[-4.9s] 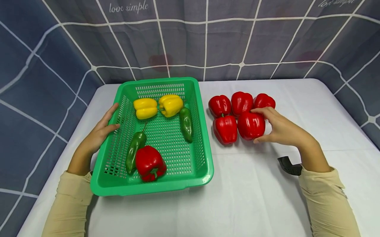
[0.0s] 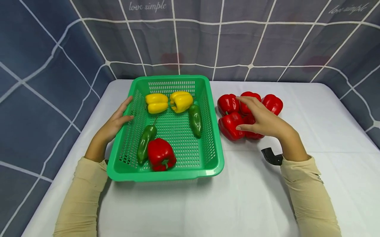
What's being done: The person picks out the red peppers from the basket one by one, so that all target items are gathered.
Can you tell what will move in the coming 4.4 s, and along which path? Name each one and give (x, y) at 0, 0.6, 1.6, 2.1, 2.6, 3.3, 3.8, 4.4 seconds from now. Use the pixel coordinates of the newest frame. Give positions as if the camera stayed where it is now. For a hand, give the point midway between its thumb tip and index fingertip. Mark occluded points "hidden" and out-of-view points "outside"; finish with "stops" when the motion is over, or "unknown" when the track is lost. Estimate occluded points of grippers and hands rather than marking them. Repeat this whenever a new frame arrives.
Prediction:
red bell pepper: (161, 155) (161, 155) (161, 155) (163, 156) (164, 154) (169, 141) stops
right hand: (236, 113) (189, 119) unknown

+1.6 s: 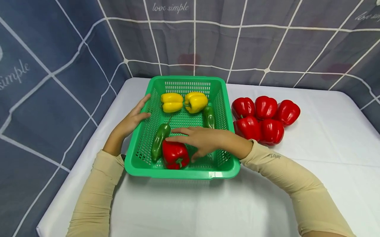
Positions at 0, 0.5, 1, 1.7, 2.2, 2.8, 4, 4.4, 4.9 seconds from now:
red bell pepper: (176, 154) (177, 155) (178, 153) (184, 140) (184, 144) (184, 143) (189, 129) (198, 117) (219, 106)

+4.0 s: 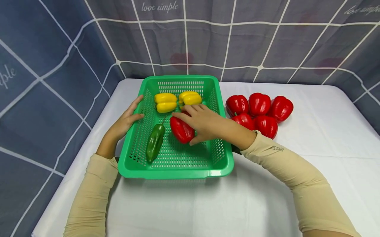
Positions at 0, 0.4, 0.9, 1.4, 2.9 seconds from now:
red bell pepper: (183, 129) (191, 117) (211, 105) (240, 104) (291, 133)
right hand: (180, 130) (189, 119) (211, 106) (242, 104) (292, 135)

